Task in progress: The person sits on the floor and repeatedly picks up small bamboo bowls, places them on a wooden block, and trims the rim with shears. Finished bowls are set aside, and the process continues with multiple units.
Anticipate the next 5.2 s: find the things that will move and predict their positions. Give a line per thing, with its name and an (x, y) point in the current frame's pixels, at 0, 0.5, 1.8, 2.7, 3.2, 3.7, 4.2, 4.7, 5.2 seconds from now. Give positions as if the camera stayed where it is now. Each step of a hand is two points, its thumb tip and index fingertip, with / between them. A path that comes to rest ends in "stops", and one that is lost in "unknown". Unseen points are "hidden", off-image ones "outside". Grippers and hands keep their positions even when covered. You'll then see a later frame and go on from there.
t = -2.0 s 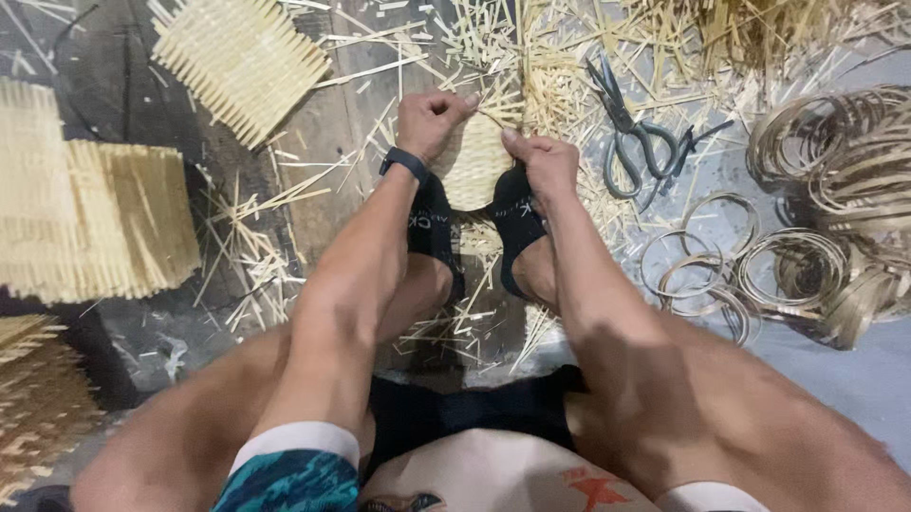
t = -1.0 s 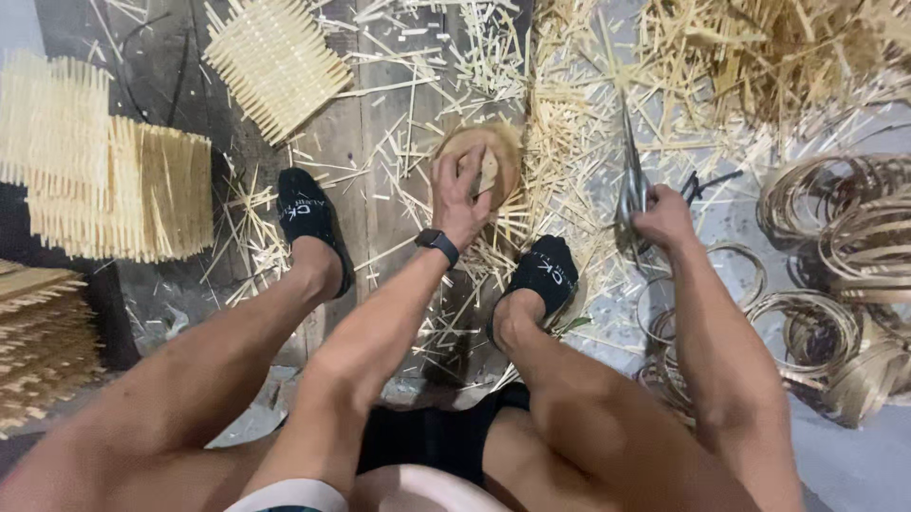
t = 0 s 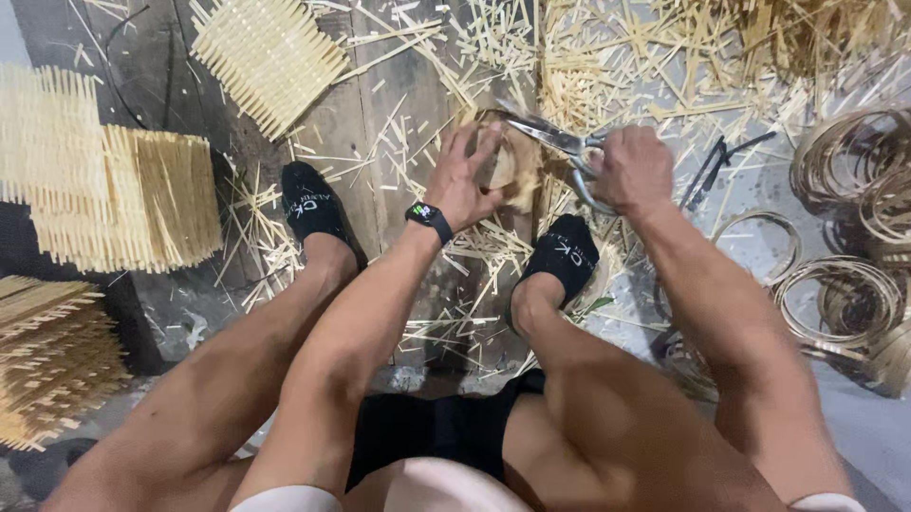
large metal shears: (576, 148) (586, 150) (569, 151) (588, 149) (603, 140) (621, 222) (658, 111) stops
round wooden mold with block handle: (495, 159) (485, 155) (488, 160) (486, 164) (491, 167) (483, 164) (486, 178) (499, 184) (496, 182)
small woven bamboo bowl: (498, 154) (485, 149) (488, 155) (486, 160) (492, 163) (486, 164) (489, 175) (500, 181) (496, 182)
left hand: (496, 197)/(498, 124) (497, 190)/(496, 132) (475, 209)/(515, 169) (491, 195)/(513, 157) (489, 192)/(510, 154) (505, 183)/(470, 138) (495, 130)/(497, 125) (497, 125)/(493, 116) (460, 168)/(450, 170)
right hand: (603, 160)/(628, 154) (595, 158)/(617, 148) (581, 169)/(614, 148) (597, 170)/(629, 174) (601, 155)/(621, 147) (640, 219)/(642, 212) (615, 163)/(649, 131) (529, 181)/(533, 186) (531, 195)/(532, 196)

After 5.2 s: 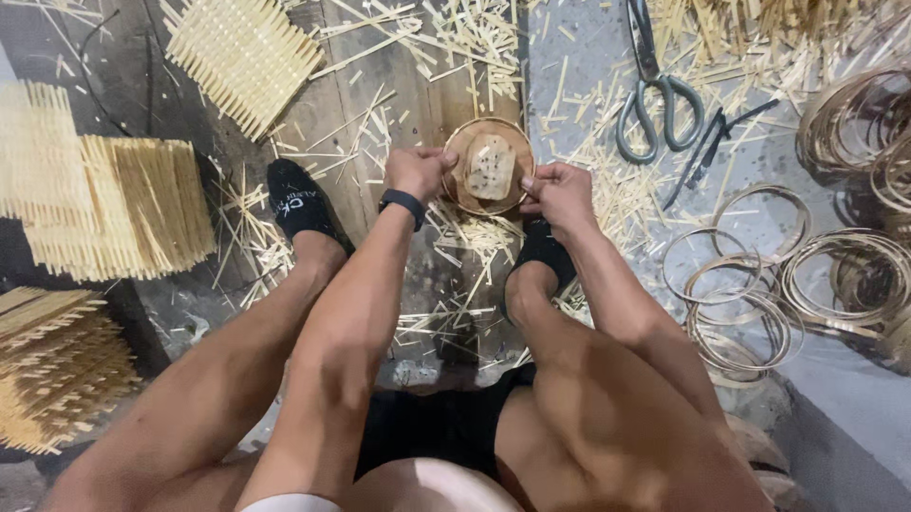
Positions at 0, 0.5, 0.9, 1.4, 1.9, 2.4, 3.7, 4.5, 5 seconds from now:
round wooden mold with block handle: (488, 166) (494, 148) (505, 164) (526, 145) (504, 136) (481, 125) hidden hidden hidden
small woven bamboo bowl: (488, 166) (495, 148) (489, 129) (423, 143) outside stops
woven bamboo mat: (243, 57) (243, 57) (243, 57) (243, 57) (243, 57) (220, 17) (471, 137) stops
thin bamboo ring: hidden hidden hidden hidden hidden hidden hidden (736, 231) (662, 207)
left hand: (451, 155)/(442, 158) (471, 172)/(474, 173) (478, 130)/(481, 108) (413, 57)/(413, 66) (470, 89)/(477, 99) (313, 71)/(272, 21) (427, 151)/(422, 143) (325, 131)/(294, 110) (536, 98)/(569, 140)
right hand: (525, 178)/(527, 179) (520, 175)/(524, 183) (499, 167)/(519, 147) (560, 140)/(534, 153) (544, 133)/(516, 133) (506, 141)/(501, 139) (512, 147)/(528, 136) (796, 207)/(799, 198) (741, 212)/(738, 198)

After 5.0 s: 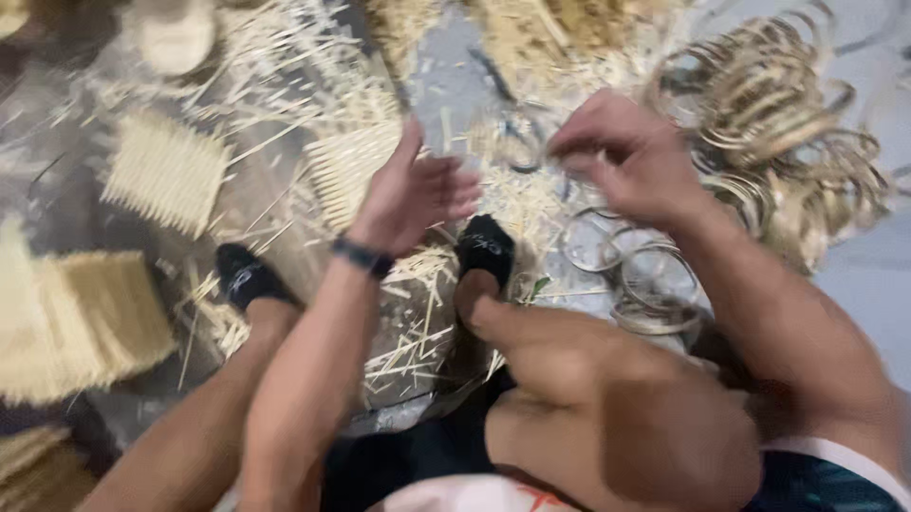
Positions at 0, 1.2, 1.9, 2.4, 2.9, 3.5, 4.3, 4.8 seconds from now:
large metal shears: (510, 121) (510, 121) (510, 121) (510, 121) (510, 121) (510, 121) (510, 121) (518, 104)
woven bamboo mat: (356, 171) (356, 171) (356, 171) (356, 171) (375, 172) (381, 176) (374, 161) (383, 162)
thin bamboo ring: (520, 178) (387, 167) (389, 181) (392, 181) (395, 187) (400, 185) (388, 159) hidden
left hand: (402, 126)/(443, 153) (341, 169)/(335, 162) (350, 187)/(340, 185) (354, 188)/(342, 184) (383, 142)/(380, 137) (386, 135)/(382, 146) (381, 151)/(377, 140) (403, 202)/(378, 163)
right hand: (573, 165)/(564, 154) (423, 150)/(428, 144) (426, 163)/(430, 157) (427, 163)/(433, 155) (405, 219)/(410, 241) (424, 170)/(432, 178) (638, 38)/(660, 39) (524, 146)/(543, 117)

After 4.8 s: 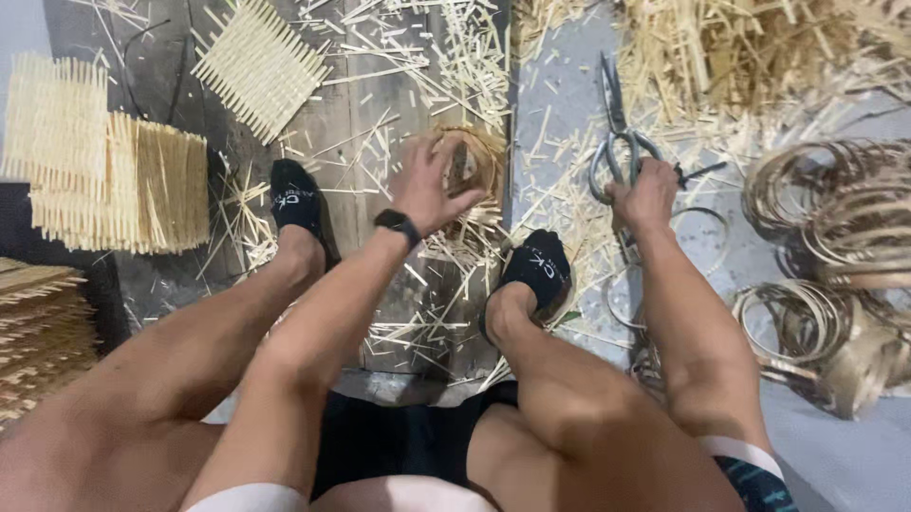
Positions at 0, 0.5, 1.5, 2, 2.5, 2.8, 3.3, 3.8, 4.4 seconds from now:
large metal shears: (621, 139) (591, 186) (556, 171) (540, 164) (543, 166) (521, 159) (537, 162) (547, 167) (616, 155)
woven bamboo mat: (470, 156) (475, 159) (468, 166) (464, 163) (464, 172) (464, 177) (455, 165) (463, 173) (465, 183)
left hand: (467, 195)/(459, 148) (479, 185)/(488, 137) (468, 204)/(477, 150) (471, 205)/(461, 157) (440, 204)/(470, 174) (446, 207)/(470, 178) (462, 202)/(459, 156) (455, 195)/(468, 154) (456, 154)/(440, 147)
right hand: (608, 183)/(640, 162) (571, 218)/(599, 212) (562, 192)/(592, 173) (559, 190)/(587, 167) (567, 186)/(589, 174) (553, 181)/(578, 165) (564, 186)/(581, 171) (562, 191)/(588, 170) (601, 191)/(644, 168)

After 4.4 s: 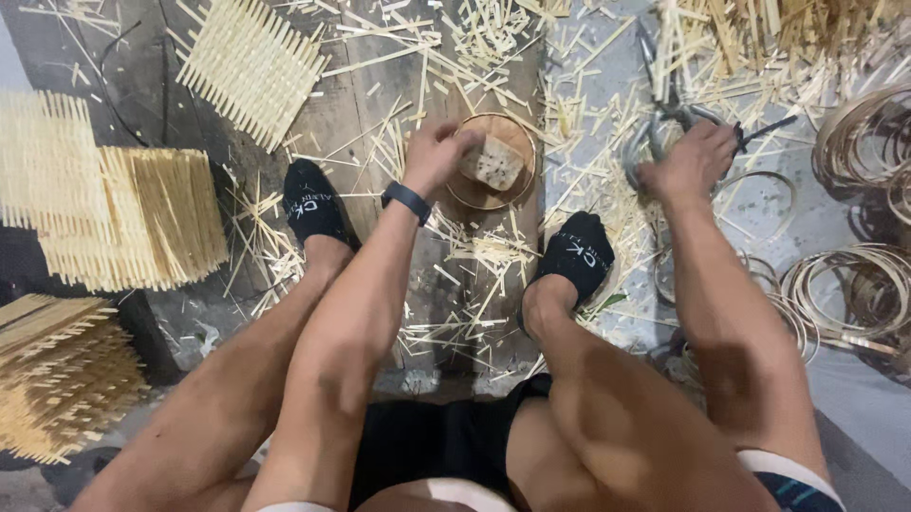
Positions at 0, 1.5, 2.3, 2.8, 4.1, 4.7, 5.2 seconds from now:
round wooden mold with block handle: (491, 162) (499, 163) (511, 154) (554, 155) hidden hidden hidden
woven bamboo mat: (491, 162) (499, 163) (476, 143) hidden hidden hidden hidden
woven bamboo mat: (251, 70) (251, 70) (251, 70) (251, 70) (458, 124) (488, 150) (489, 168)
left hand: (478, 130)/(458, 122) (478, 195)/(478, 188) (466, 93)/(469, 102) outside (463, 180)/(470, 162) (444, 161)/(431, 150) (398, 160)/(369, 140)
right hand: (643, 153)/(695, 121) (533, 192)/(533, 199) (517, 182)/(536, 164) (563, 166)/(572, 156) (561, 127)/(546, 127) (526, 150)/(538, 138) (759, 218)/(783, 220)

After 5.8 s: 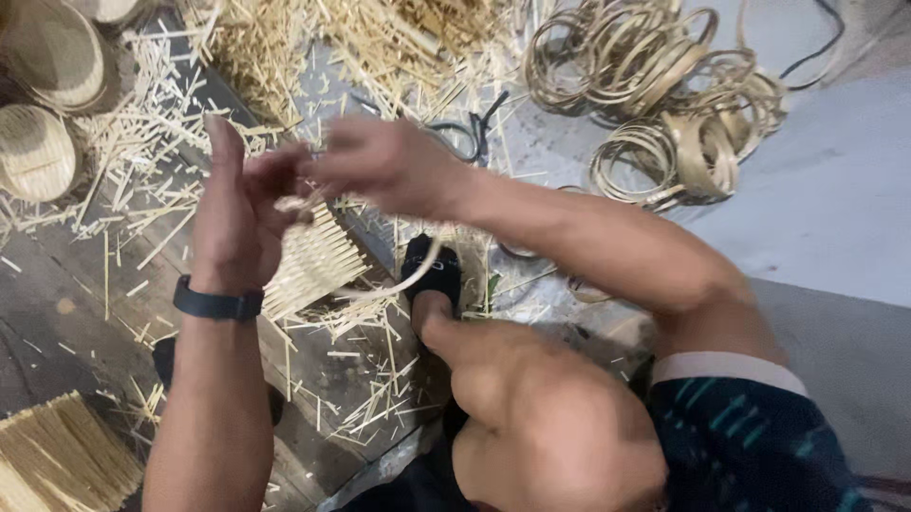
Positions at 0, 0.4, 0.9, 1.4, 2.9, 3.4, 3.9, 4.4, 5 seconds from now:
woven bamboo mat: (313, 263) (313, 263) (313, 263) (313, 263) (313, 263) (313, 263) (287, 222) (283, 224) (286, 217)
thin bamboo ring: (367, 235) (349, 280) (234, 222) (262, 217) (310, 218) (308, 222) (317, 222) (312, 222) (304, 211)
left hand: (216, 143)/(280, 174) (176, 207)/(276, 207) (119, 203)/(156, 225) (180, 185)/(194, 214) (271, 233)/(258, 230) (263, 222)/(261, 225) (280, 177)/(286, 177) (284, 169)/(288, 185) (328, 243)/(324, 223)
right hand: (339, 176)/(338, 170) (270, 270)/(275, 249) (255, 129)/(250, 163) (281, 154)/(302, 177) (332, 186)/(335, 177) (321, 189)/(328, 185) (332, 256)/(344, 271) (324, 181)/(344, 196) (453, 96)/(469, 80)

